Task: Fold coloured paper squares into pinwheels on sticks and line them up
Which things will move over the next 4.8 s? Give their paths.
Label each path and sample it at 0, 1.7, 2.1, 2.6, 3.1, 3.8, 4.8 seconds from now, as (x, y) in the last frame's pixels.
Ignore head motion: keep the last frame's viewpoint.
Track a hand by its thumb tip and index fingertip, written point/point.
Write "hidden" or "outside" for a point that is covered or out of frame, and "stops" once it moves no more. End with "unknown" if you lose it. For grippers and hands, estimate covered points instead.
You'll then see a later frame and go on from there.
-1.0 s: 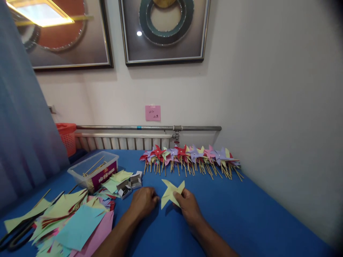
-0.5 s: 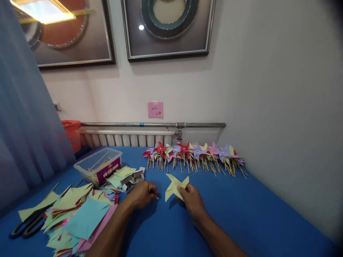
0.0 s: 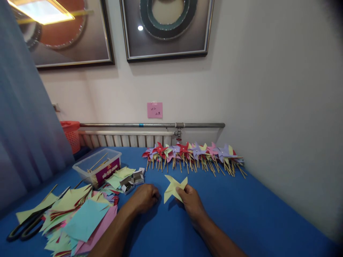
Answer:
left hand: (153, 200)/(159, 202) (154, 190)/(157, 192) (170, 191)/(171, 191) (171, 191)/(172, 194) (170, 190)/(170, 194) (170, 189)/(169, 192) (170, 190)/(167, 187)

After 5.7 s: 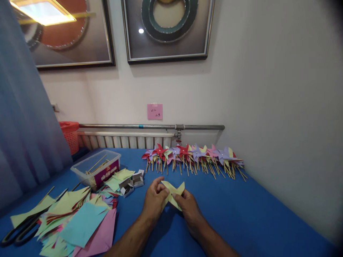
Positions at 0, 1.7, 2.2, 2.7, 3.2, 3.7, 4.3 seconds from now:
left hand: (170, 188)/(165, 178) (110, 153)/(111, 154) unknown
right hand: (171, 191)/(168, 186) (170, 193)/(169, 191) (172, 192)/(170, 190) (171, 192)/(171, 191) (173, 189)/(176, 189) stops

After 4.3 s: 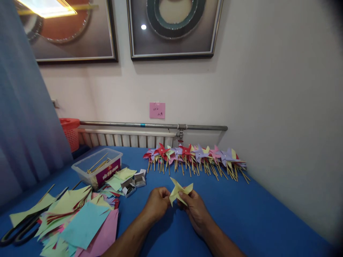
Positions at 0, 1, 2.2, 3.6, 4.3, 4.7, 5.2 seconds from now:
yellow paper pinwheel: (180, 191) (180, 191) (181, 191) (180, 190) (180, 190) (179, 192) (167, 178)
thin wooden stick: hidden hidden hidden hidden hidden (165, 215) (166, 202)
left hand: (174, 198)/(171, 200) (172, 197)/(171, 200) (173, 196)/(171, 200) (175, 195)/(171, 201) (176, 198)/(173, 202) (178, 202)/(171, 205) (169, 191)/(165, 194)

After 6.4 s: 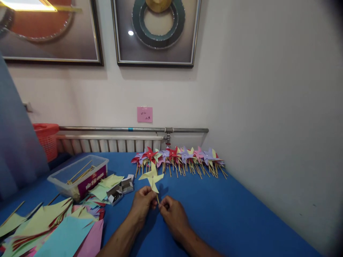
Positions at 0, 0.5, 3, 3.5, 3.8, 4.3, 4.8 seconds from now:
yellow paper pinwheel: (152, 177) (202, 155) stops
thin wooden stick: (158, 198) (207, 168) hidden hidden hidden hidden hidden
light blue paper square: (66, 238) (66, 238) (50, 243) (41, 247) (162, 211) (164, 198) (163, 195)
left hand: (157, 192)/(155, 195) (164, 200)/(160, 202) (43, 251)/(51, 248) (49, 237)/(55, 233) (157, 217)/(160, 225) (149, 179)/(151, 182) (158, 187)/(154, 193)
right hand: (162, 205)/(160, 208) (207, 172)/(206, 175) unknown

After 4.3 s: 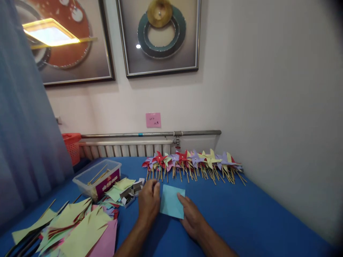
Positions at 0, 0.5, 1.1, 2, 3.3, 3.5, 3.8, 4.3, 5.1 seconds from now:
left hand: (157, 182)/(160, 185) (167, 190)/(164, 196) (166, 191)/(162, 195) (169, 195)/(167, 194) (167, 196)/(166, 194) (169, 198)/(168, 195) (170, 198)/(169, 196) (168, 195)/(165, 196) (165, 198)/(171, 201)
right hand: (173, 189)/(170, 189) (174, 188)/(170, 190) (174, 192)/(174, 197) (172, 193)/(172, 196) (174, 190)/(173, 195) (171, 194)/(169, 194) (169, 197)/(167, 196) (171, 195)/(168, 197) (173, 191)/(171, 200)

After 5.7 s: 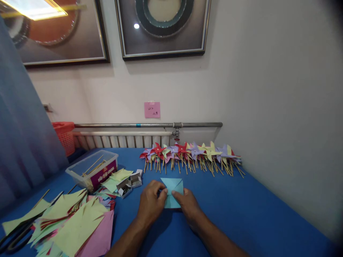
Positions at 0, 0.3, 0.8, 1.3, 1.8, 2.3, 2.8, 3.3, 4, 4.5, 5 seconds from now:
light blue paper square: (172, 193) (170, 195) (167, 195) (162, 190) (163, 193) (167, 196) (168, 196) (161, 188) (161, 187) (165, 188) (166, 189)
left hand: (165, 189)/(166, 193) (170, 191)/(163, 195) (167, 191)/(160, 193) (161, 188)/(155, 190) (163, 190)/(157, 191) (167, 193)/(161, 194) (170, 191)/(162, 196) (162, 188)/(156, 191) (164, 187)/(159, 189) (168, 191)/(164, 192) (169, 190)/(162, 193)
right hand: (170, 189)/(169, 189) (168, 192)/(167, 193) (170, 187)/(167, 195) (174, 187)/(170, 177) (169, 192)/(169, 195) (168, 192)/(169, 194) (170, 192)/(170, 192) (164, 208)/(163, 185) (165, 202)/(163, 198) (170, 189)/(172, 196) (171, 190)/(172, 195)

